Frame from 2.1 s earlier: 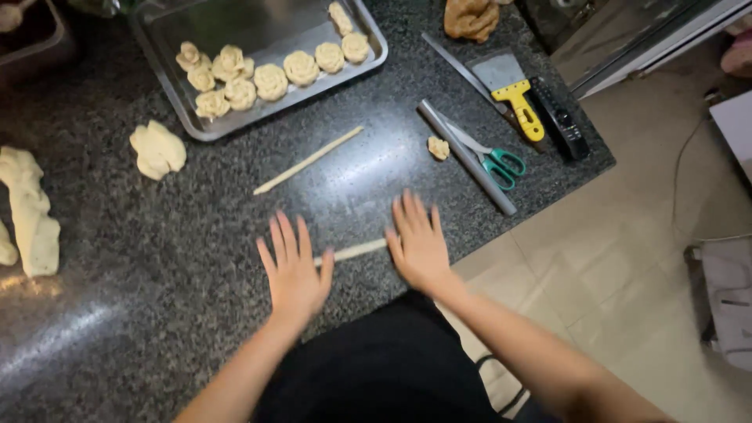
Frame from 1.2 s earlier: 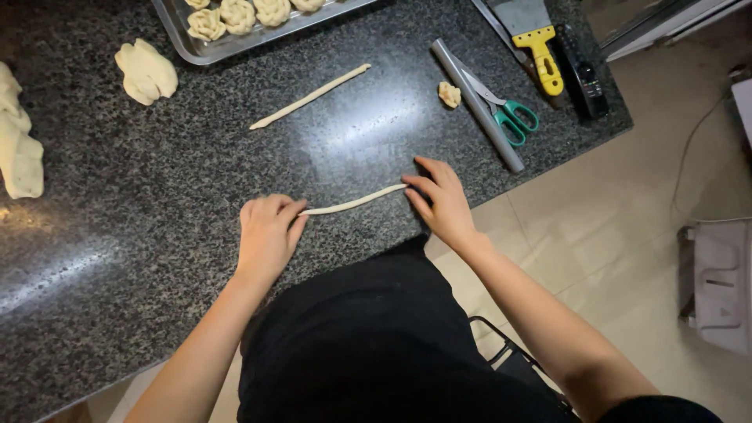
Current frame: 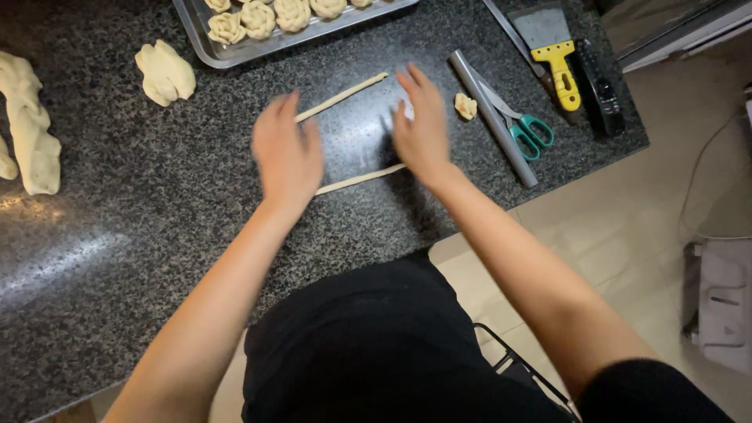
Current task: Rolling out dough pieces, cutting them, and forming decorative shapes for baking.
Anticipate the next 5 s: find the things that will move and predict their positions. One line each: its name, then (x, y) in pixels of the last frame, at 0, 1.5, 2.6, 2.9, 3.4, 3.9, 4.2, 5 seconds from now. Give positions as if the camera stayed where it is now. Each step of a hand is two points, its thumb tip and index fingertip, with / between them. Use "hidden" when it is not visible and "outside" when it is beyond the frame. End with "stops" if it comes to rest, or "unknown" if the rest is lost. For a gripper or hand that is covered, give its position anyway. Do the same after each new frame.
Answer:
thin dough strip: (357, 180) (357, 194) (354, 199) (359, 213) (371, 231) (336, 148) (314, 82) (316, 82)
left hand: (312, 127)/(293, 98) (330, 172)/(294, 124) (305, 179)/(264, 144) (317, 218)/(296, 177) (312, 250)/(309, 243) (261, 176)/(259, 165) (247, 105)/(245, 101) (252, 105)/(247, 92)
right hand: (398, 105)/(401, 77) (382, 174)/(412, 132) (404, 168)/(422, 135) (411, 188)/(424, 156) (430, 221)/(431, 214) (407, 123)/(405, 119) (370, 55)/(371, 51) (371, 42)/(365, 36)

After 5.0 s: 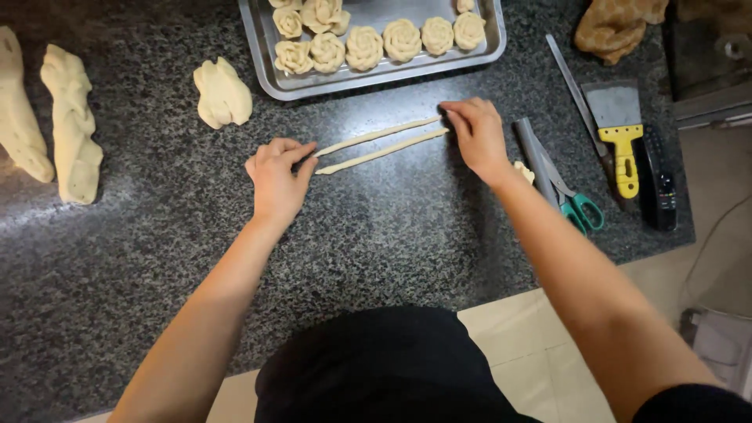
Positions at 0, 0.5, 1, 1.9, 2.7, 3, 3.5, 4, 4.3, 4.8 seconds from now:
thin dough strip: (378, 134) (383, 156) stops
small dough piece: (524, 173) (524, 173) (515, 180) (382, 262) (388, 254) stops
gray rolling pin: (542, 179) (542, 179) (542, 179) (542, 179) (534, 202) (522, 189) (373, 257) (373, 247) (369, 236) (372, 247)
left hand: (314, 161)/(312, 146) (213, 88)/(202, 83) (335, 228)/(326, 202) (369, 329)/(375, 313) (429, 328)/(423, 283) (384, 281)/(371, 239) (379, 284)/(360, 244) (381, 237)/(347, 192) (376, 207)/(335, 163) (367, 269)/(345, 226)
right hand: (451, 115)/(446, 108) (421, 212)/(428, 194) (486, 205)/(497, 193) (401, 290)/(397, 282) (555, 284)/(582, 269) (549, 272)/(564, 260) (427, 316)/(426, 293) (414, 239)/(435, 199) (409, 207)/(436, 167) (418, 270)/(438, 233)

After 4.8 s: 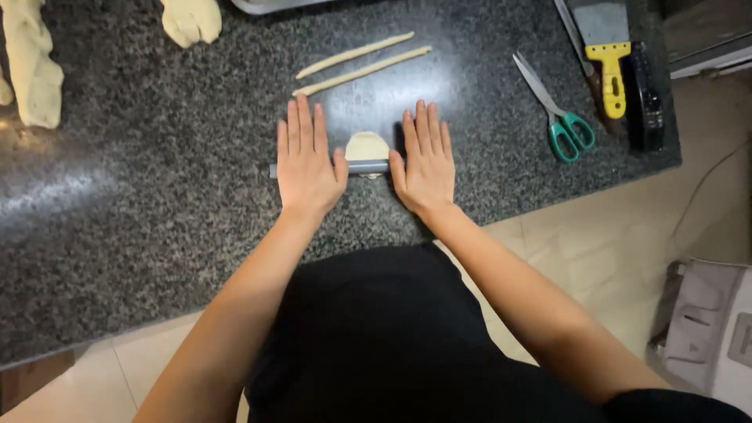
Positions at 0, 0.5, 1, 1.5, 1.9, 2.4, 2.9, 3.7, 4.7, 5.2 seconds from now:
gray rolling pin: (353, 167) (364, 195) (362, 162) (358, 130) (360, 142) (362, 185) (361, 184) (353, 120) (533, 109) (582, 69)
left hand: (340, 155)/(314, 107) (344, 203)/(322, 167) (335, 158)/(297, 118) (327, 101)/(292, 40) (327, 124)/(303, 68) (330, 195)/(308, 157) (334, 195)/(314, 164) (311, 69)/(286, 5) (338, 229)/(335, 195) (342, 197)/(345, 169)
right hand: (391, 157)/(408, 114) (406, 212)/(411, 191) (396, 157)/(413, 114) (383, 81)/(405, 34) (387, 111)/(410, 63) (402, 190)/(423, 151) (407, 194)/(416, 178) (387, 56)/(398, 31) (542, 162)/(559, 152) (512, 122)/(509, 109)

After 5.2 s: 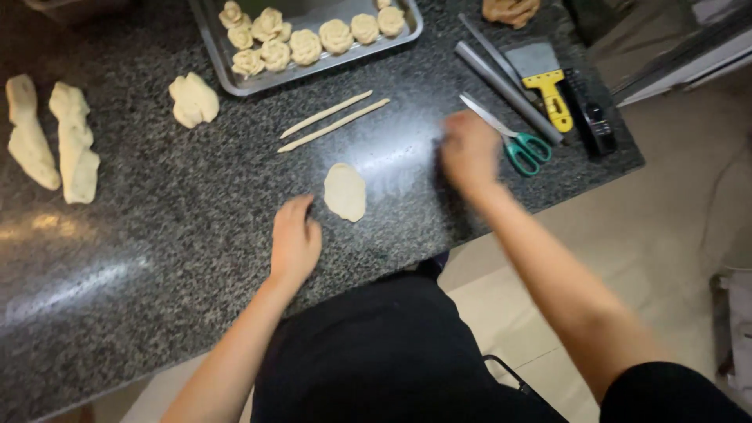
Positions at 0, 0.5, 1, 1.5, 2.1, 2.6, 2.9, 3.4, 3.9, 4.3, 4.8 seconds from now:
small dough piece: (345, 192) (345, 200) (349, 192) (343, 190) (346, 191) (350, 202) (343, 184) (346, 194) (348, 205) (348, 198) (350, 210)
left hand: (312, 222)/(311, 197) (335, 191)/(331, 166) (335, 194)/(331, 162) (341, 208)/(335, 177) (344, 211)/(343, 183) (334, 210)/(339, 180) (341, 217)/(343, 187) (350, 231)/(347, 196) (343, 220)/(342, 192) (349, 232)/(347, 204) (351, 247)/(349, 215)
right hand: (455, 138)/(449, 128) (348, 192)/(338, 166) (355, 181)/(346, 163) (356, 207)/(346, 179) (361, 212)/(350, 185) (362, 207)/(346, 180) (363, 212)/(349, 186) (364, 223)/(356, 195) (362, 216)/(351, 190) (366, 222)/(354, 201) (370, 240)/(355, 216)

